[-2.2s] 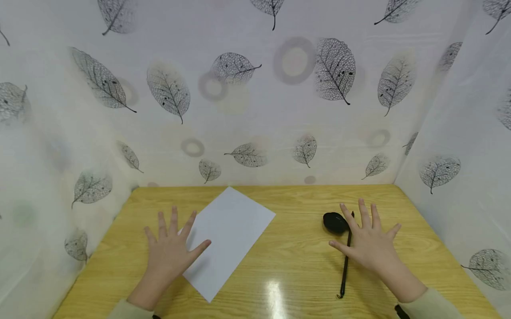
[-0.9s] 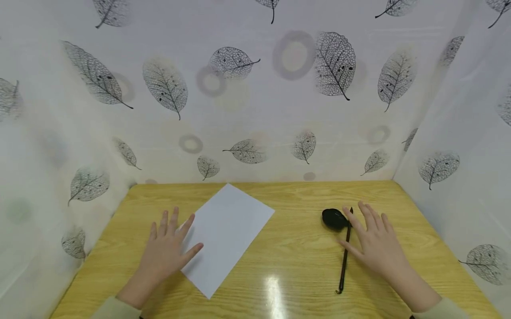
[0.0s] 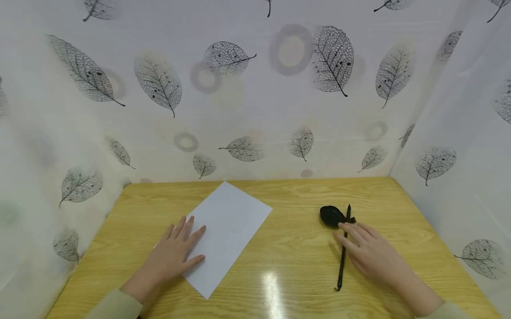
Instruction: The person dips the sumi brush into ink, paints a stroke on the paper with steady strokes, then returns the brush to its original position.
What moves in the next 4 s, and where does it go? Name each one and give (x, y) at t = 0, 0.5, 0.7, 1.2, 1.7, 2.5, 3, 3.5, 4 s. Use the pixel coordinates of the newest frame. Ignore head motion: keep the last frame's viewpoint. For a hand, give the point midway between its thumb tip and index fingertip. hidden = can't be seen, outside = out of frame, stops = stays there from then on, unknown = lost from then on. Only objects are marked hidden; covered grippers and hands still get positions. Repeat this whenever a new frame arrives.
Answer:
white sheet of paper: (215, 233) (215, 233) (218, 235) (227, 239) (231, 240) (242, 238) (250, 235) (256, 234) (260, 232)
dark sumi brush: (344, 246) (344, 246) (344, 246) (346, 247) (347, 247) (351, 237) (352, 228) (355, 223) (359, 211)
left hand: (204, 243) (206, 245) (208, 246) (211, 251) (210, 255) (229, 257) (239, 255) (250, 255) (254, 255)
right hand: (339, 242) (344, 244) (343, 247) (343, 248) (345, 251) (352, 236) (356, 223) (352, 217) (351, 212)

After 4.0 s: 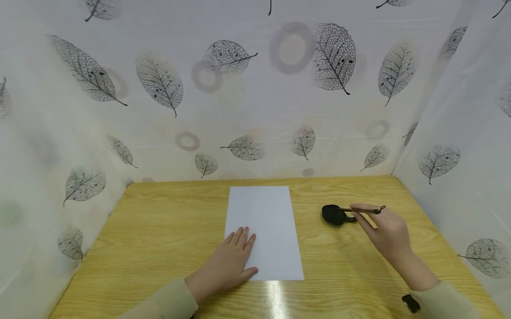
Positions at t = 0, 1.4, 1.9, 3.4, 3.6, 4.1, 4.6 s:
dark sumi brush: (361, 210) (375, 202) (379, 201) (387, 200) (390, 200) (395, 198) (392, 201)
left hand: (256, 254) (244, 255) (242, 255) unknown
right hand: (353, 211) (365, 204) (370, 201) (381, 200) (383, 200) stops

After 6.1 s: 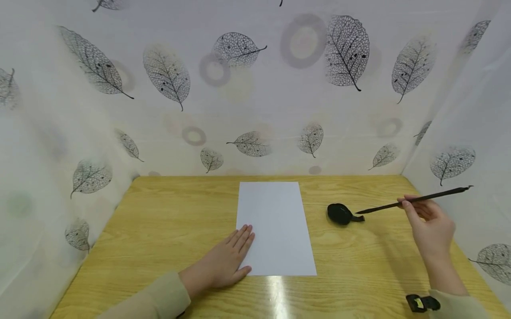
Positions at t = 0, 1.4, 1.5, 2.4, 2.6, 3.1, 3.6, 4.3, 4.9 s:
dark sumi brush: (412, 200) (406, 200) (406, 200) (409, 196) (405, 194) (388, 190) (371, 187) (344, 186) (319, 188)
right hand: (404, 199) (399, 198) (398, 198) (402, 194) (397, 192) (381, 187) (364, 185) (338, 184) (314, 188)

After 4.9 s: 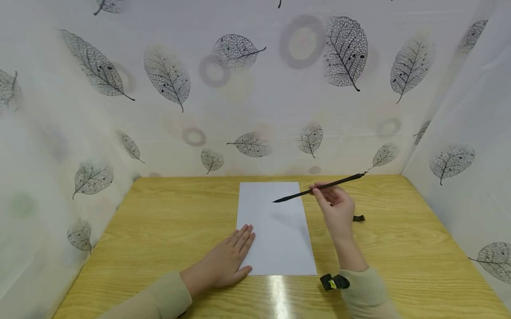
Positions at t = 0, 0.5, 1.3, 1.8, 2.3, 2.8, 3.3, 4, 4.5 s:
dark sumi brush: (319, 188) (302, 191) (291, 193) (288, 195) (287, 196) (286, 195) (286, 195) (294, 193) (307, 193)
right hand: (314, 188) (298, 191) (286, 193) (283, 196) (282, 196) (281, 195) (281, 195) (290, 193) (303, 193)

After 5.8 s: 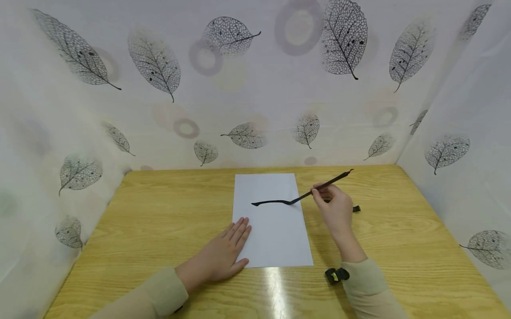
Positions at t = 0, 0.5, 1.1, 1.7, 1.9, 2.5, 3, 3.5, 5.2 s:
dark sumi brush: (319, 188) (318, 188) (317, 183) (324, 176) (328, 176) (346, 177) (358, 182) (359, 199) (349, 226)
right hand: (313, 189) (313, 189) (312, 184) (319, 178) (323, 176) (339, 175) (352, 179) (356, 191) (349, 228)

